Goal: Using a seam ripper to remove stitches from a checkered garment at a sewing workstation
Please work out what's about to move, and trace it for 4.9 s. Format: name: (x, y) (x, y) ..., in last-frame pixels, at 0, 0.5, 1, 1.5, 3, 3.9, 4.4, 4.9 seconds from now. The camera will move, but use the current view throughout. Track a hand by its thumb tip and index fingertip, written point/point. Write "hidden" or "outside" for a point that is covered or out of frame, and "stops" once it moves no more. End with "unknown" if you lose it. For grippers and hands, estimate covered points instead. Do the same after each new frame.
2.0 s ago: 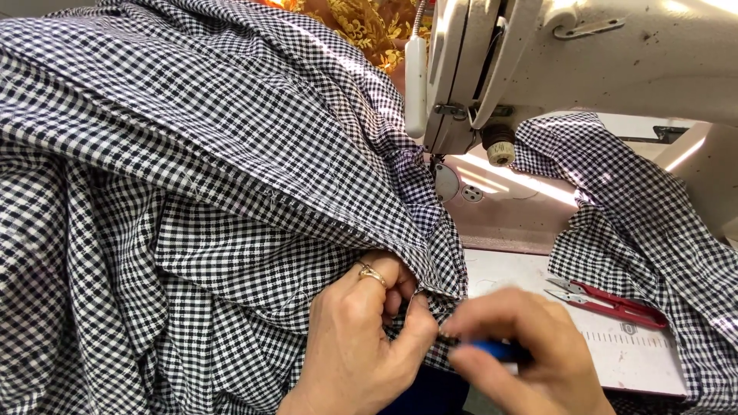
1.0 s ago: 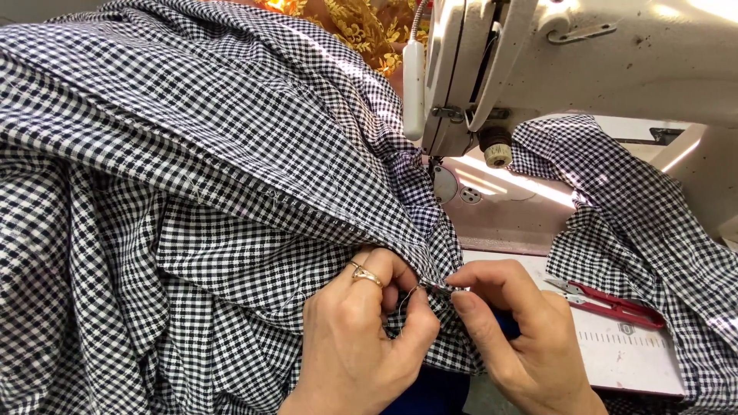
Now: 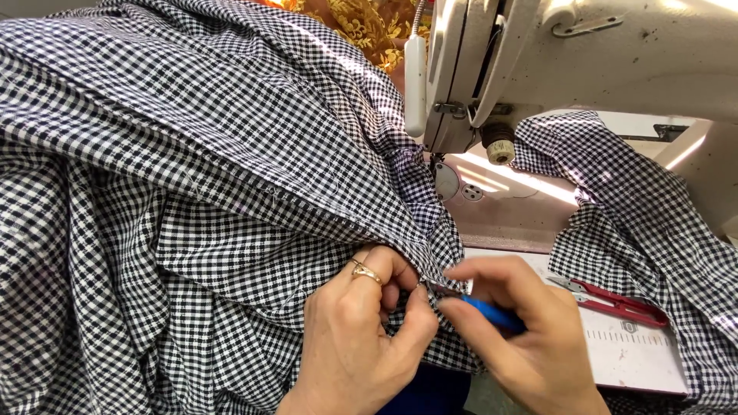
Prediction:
blue seam ripper: (487, 310) (514, 322) (496, 319) (511, 351) (497, 321) (492, 314) (469, 299) (479, 290)
right hand: (443, 307)/(449, 276) (470, 296)/(460, 277) (455, 301)/(450, 291) (457, 339)/(455, 340) (453, 303)/(447, 290) (451, 296)/(442, 287) (429, 294)/(431, 278) (439, 281)/(442, 273)

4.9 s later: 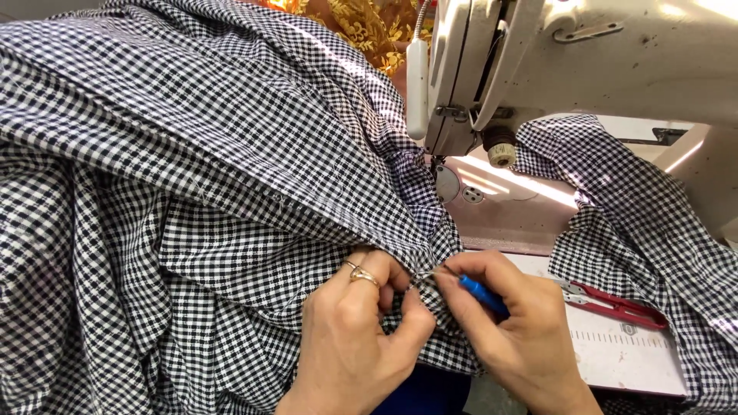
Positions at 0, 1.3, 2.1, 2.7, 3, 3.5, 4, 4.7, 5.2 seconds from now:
blue seam ripper: (480, 293) (489, 318) (496, 279) (502, 252) (478, 241) (490, 263) (480, 263) (504, 260) (479, 260)
black-and-white checkered garment: (228, 205) (231, 206) (229, 206) (235, 200) (236, 196) (244, 189) stops
left hand: (412, 295)/(401, 293) (410, 298)/(394, 304) (407, 296)/(389, 309) (454, 260)/(431, 261) (430, 240)/(415, 238) (420, 248)/(413, 252) stops
right hand: (440, 284)/(442, 276) (445, 305)/(436, 296) (477, 315)/(467, 314) (465, 250)/(468, 242) (449, 237)/(450, 239) (453, 247)/(444, 246) (447, 253)/(445, 250) (467, 238)/(458, 229) (445, 252)/(444, 253)

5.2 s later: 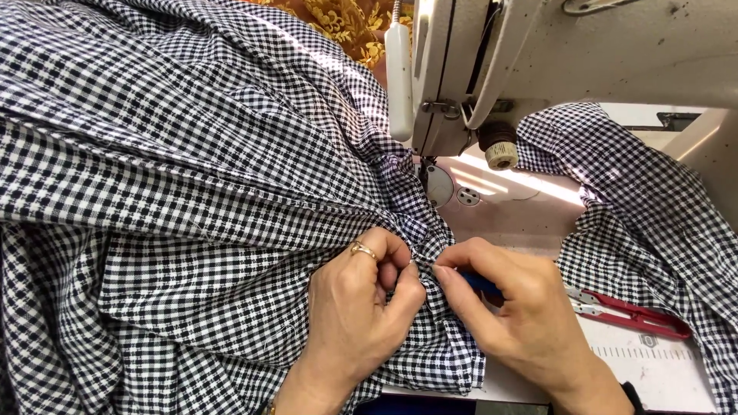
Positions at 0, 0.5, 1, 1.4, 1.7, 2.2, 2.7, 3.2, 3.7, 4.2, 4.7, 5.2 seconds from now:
blue seam ripper: (479, 282) (509, 273) (487, 284) (480, 276) (474, 268) (466, 270) (483, 272) (471, 271) (480, 284) (478, 280) (479, 285) (527, 282)
right hand: (439, 274)/(439, 275) (464, 249)/(458, 234) (447, 269)/(449, 272) (497, 228)/(493, 218) (433, 270)/(432, 257) (436, 269)/(431, 260) (448, 265)/(432, 252) (438, 267)/(434, 257) (442, 275)/(443, 268) (439, 268)/(439, 263) (441, 277)/(445, 274) (481, 250)/(478, 243)

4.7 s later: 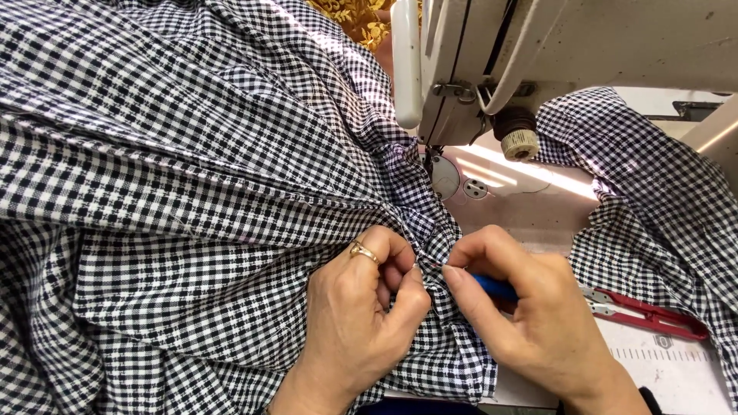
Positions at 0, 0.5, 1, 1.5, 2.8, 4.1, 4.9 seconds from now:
blue seam ripper: (490, 285) (543, 283) (480, 267) (480, 266) (497, 286) (502, 289) (544, 267)
right hand: (449, 276)/(452, 273) (493, 247)/(488, 240) (444, 265)/(439, 251) (449, 263)/(444, 249) (456, 267)/(455, 268) (462, 261)/(462, 261) (566, 240)/(520, 249)

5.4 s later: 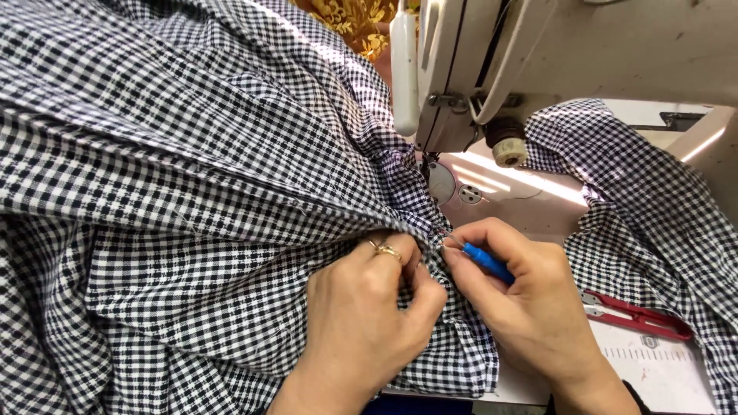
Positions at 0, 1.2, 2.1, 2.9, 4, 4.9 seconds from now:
blue seam ripper: (484, 261) (484, 284) (483, 284) (483, 286) (478, 264) (483, 282)
left hand: (423, 271)/(408, 271) (412, 265)/(395, 279) stops
right hand: (448, 258)/(445, 251) (439, 273)/(442, 267) (437, 273)/(444, 271) (440, 274)/(444, 275) (438, 265)/(438, 259) (441, 271)/(446, 270)

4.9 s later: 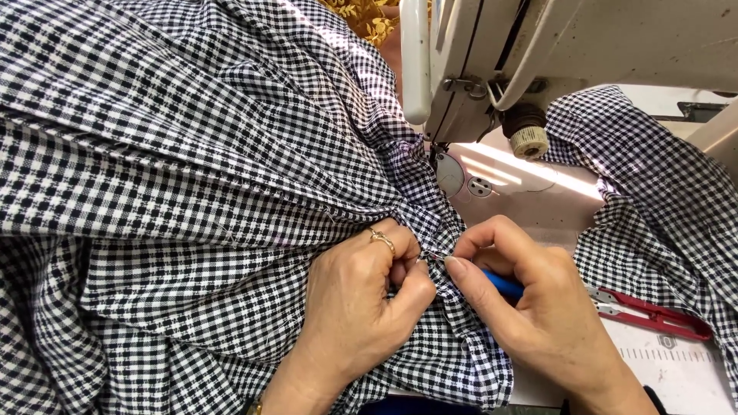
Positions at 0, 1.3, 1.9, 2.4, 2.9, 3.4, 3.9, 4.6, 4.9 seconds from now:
blue seam ripper: (497, 281) hidden (500, 283) (500, 268) (488, 270) (495, 277) (501, 285) (501, 285) hidden
right hand: (452, 269)/(457, 269) (544, 209)/(540, 213) (454, 268)/(455, 267) (453, 264)/(452, 247) (450, 267)/(449, 272) (512, 237)/(495, 226) (455, 271)/(456, 266) (454, 270)/(456, 271) (496, 238)/(490, 228)

